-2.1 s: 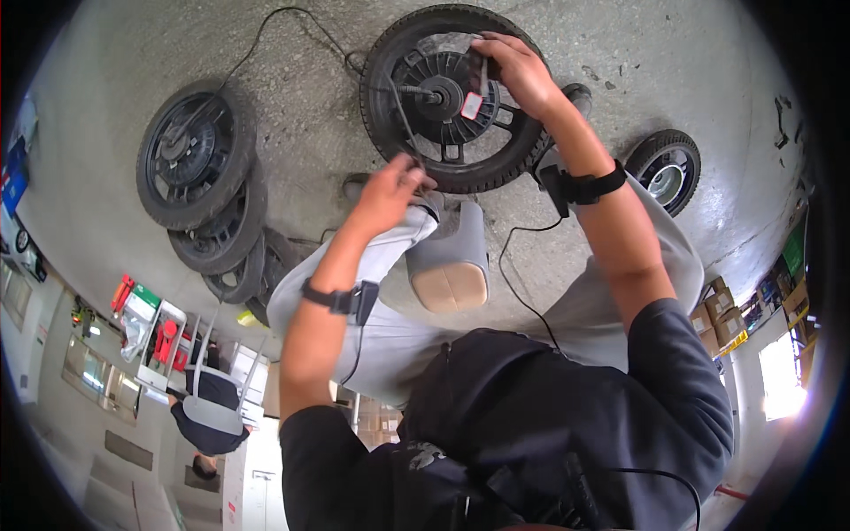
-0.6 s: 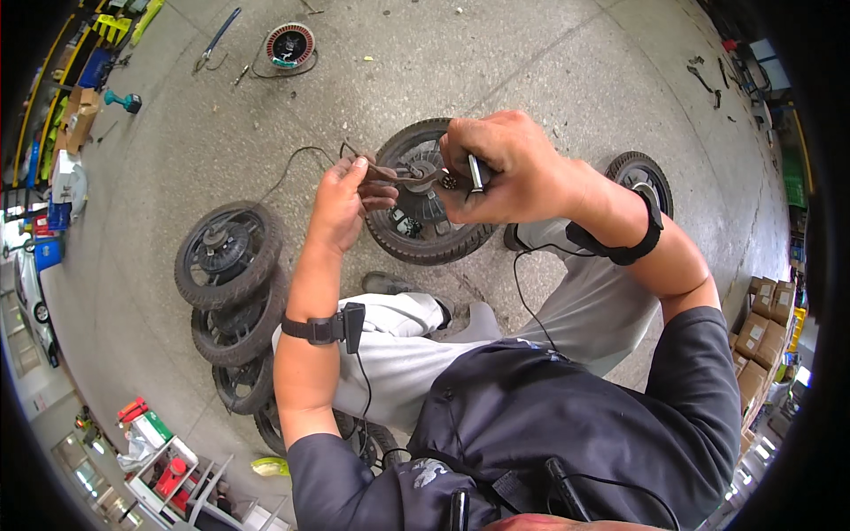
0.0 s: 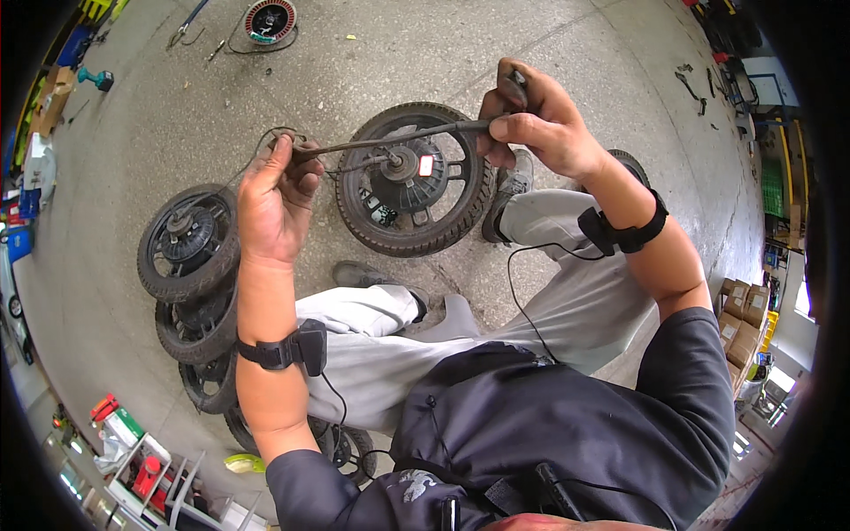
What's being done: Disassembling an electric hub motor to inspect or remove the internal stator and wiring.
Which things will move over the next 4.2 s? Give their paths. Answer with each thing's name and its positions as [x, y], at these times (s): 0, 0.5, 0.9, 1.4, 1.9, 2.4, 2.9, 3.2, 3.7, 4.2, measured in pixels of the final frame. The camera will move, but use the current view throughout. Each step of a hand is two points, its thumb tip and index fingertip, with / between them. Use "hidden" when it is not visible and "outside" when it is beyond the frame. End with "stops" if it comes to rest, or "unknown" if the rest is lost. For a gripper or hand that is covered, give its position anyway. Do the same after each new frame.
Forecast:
metal hex key: [515, 82] [463, 156] [460, 135] [452, 135] [446, 135] [469, 158] [471, 183] stops
black motor cable: [392, 138] [275, 131] [294, 162] [311, 133] stops
left hand: [276, 141]/[289, 139] [253, 170]/[260, 158] [283, 187]/[262, 176] [364, 205]/[335, 214] [361, 199]/[333, 211] [380, 180]/[367, 181] [381, 177]/[365, 180] [383, 177]/[371, 177] stops
right hand: [495, 125]/[515, 107] [477, 169]/[468, 142] [465, 136]/[468, 130] [451, 142]/[453, 131] [444, 142]/[450, 137] [470, 165]/[476, 165] [468, 187]/[476, 189] [465, 192]/[473, 192] [462, 184]/[473, 187] [460, 185]/[466, 197]

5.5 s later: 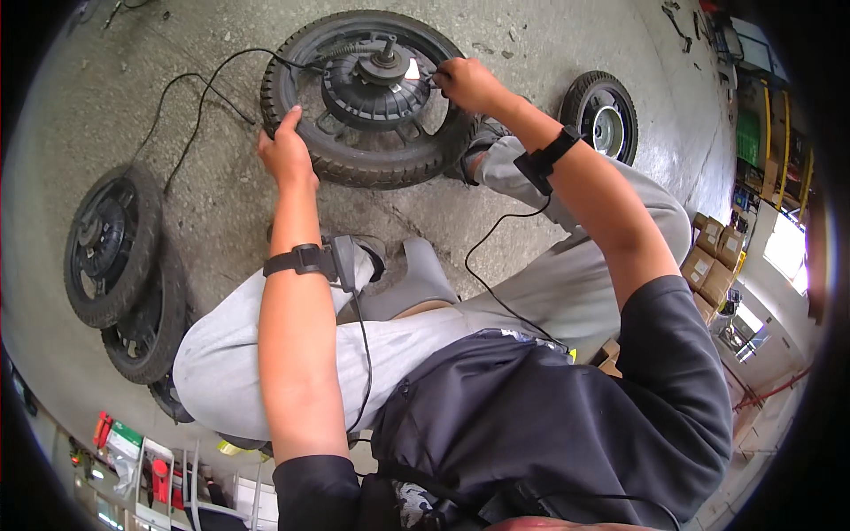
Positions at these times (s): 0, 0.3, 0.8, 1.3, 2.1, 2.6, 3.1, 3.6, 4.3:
metal hex key: [436, 74] [434, 73] [428, 74] [424, 75] [420, 50] [407, 49] [413, 51] stops
right hand: [434, 79]/[441, 81] [430, 79]/[439, 78] [427, 84]/[427, 93] [423, 79]/[430, 85] [416, 55]/[414, 51] [404, 53]/[411, 54] [406, 51]/[411, 55] [425, 72]/[416, 49] [426, 76]/[416, 51]

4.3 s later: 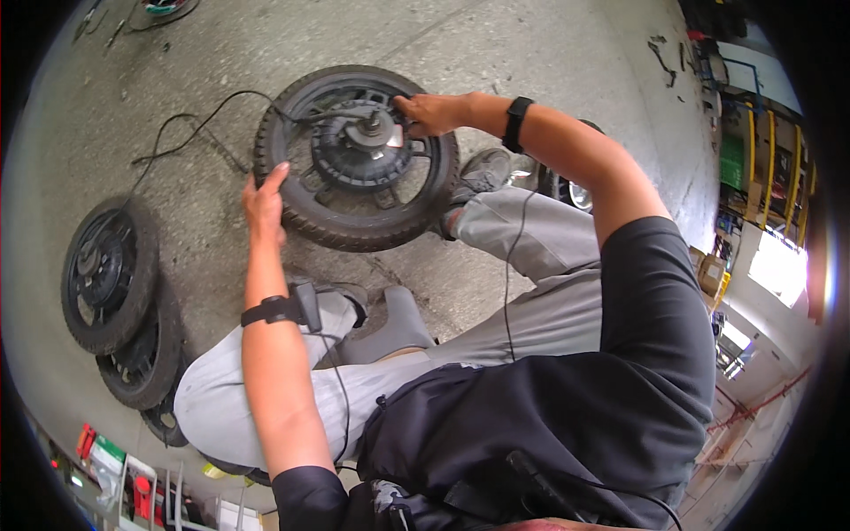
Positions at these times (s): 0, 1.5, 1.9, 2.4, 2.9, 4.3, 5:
metal hex key: [400, 109] [388, 99] [398, 98] [396, 99] [402, 91] [395, 96] hidden
left hand: [284, 165]/[277, 158] [279, 161]/[275, 155] [274, 162]/[270, 160] [298, 161]/[273, 154] [307, 149]/[273, 151] [311, 158]/[272, 155] [313, 156]/[272, 150]
right hand: [409, 135]/[401, 109] [393, 114]/[398, 106] [405, 94]/[401, 75] [394, 118]/[407, 117] [403, 106]/[413, 106] [383, 78]/[377, 84] [382, 71]/[389, 81]

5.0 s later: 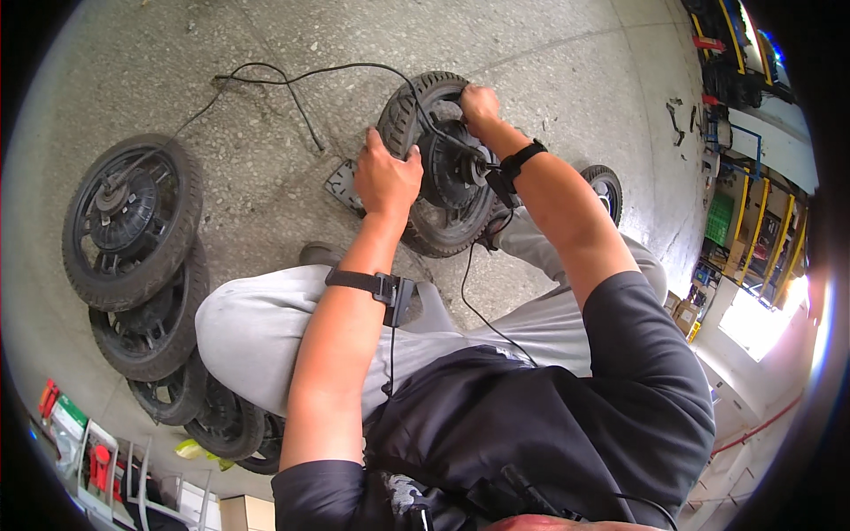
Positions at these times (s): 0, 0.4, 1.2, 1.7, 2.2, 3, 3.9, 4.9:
metal hex key: hidden hidden [450, 121] [428, 128] [446, 114] [443, 118] [442, 119] hidden
right hand: [466, 87]/[465, 98] [463, 78]/[464, 94] [468, 128]/[444, 129] [433, 124]/[440, 129] [443, 112]/[449, 120] [437, 112]/[446, 123] [435, 111]/[444, 121] [400, 132]/[411, 131]

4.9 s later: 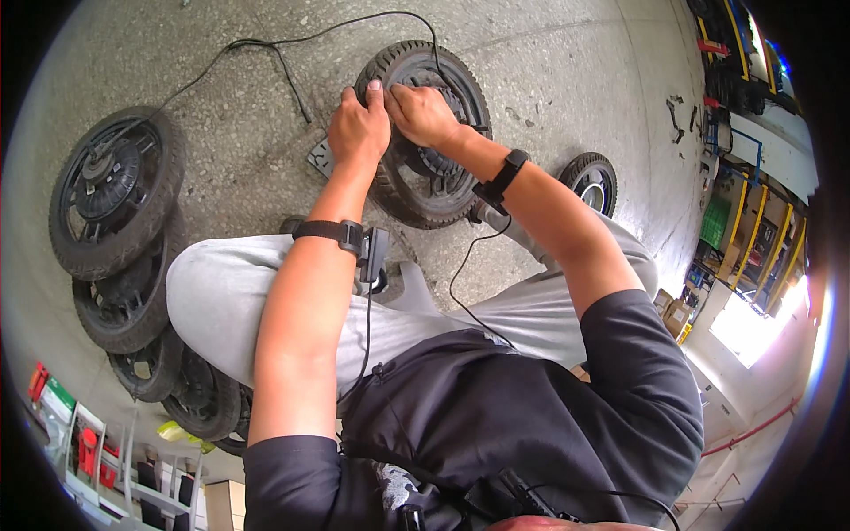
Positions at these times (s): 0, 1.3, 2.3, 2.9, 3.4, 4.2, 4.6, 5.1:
metal hex key: hidden [430, 101] [392, 158] [398, 152] [411, 159] [431, 170] [424, 167] [428, 153]
left hand: [374, 81]/[353, 94] [376, 81]/[352, 95] [374, 78]/[337, 90] [383, 90]/[332, 88] [383, 91]/[331, 89] [393, 92]/[353, 95] stops
right hand: [382, 100]/[394, 101] [433, 111]/[442, 112] [415, 150]/[401, 150] [410, 138]/[397, 148] [408, 146]/[410, 158] [425, 149]/[427, 167] [419, 144]/[420, 159] [431, 159]/[432, 156]

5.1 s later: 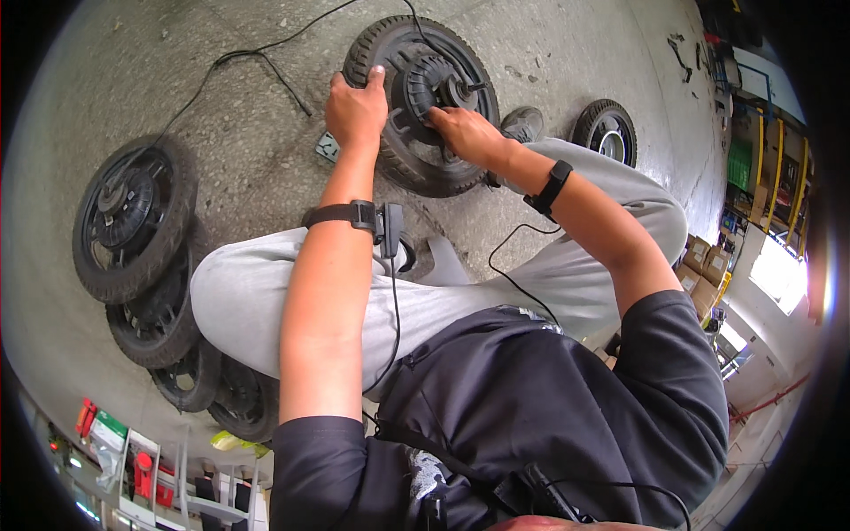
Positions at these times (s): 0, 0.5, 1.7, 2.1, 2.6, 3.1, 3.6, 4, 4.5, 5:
metal hex key: [433, 122] [467, 143] [460, 142] [466, 127] [476, 125] [469, 136] [479, 131] [477, 131] [474, 126] [469, 127]
right hand: [436, 127]/[438, 125] [461, 126]/[464, 138] [459, 136]/[456, 138] [474, 142]/[467, 137] [486, 101]/[473, 115] [481, 113]/[466, 125] [490, 109]/[475, 120] [484, 108]/[471, 120] [481, 106]/[469, 118] [471, 130]/[467, 121]

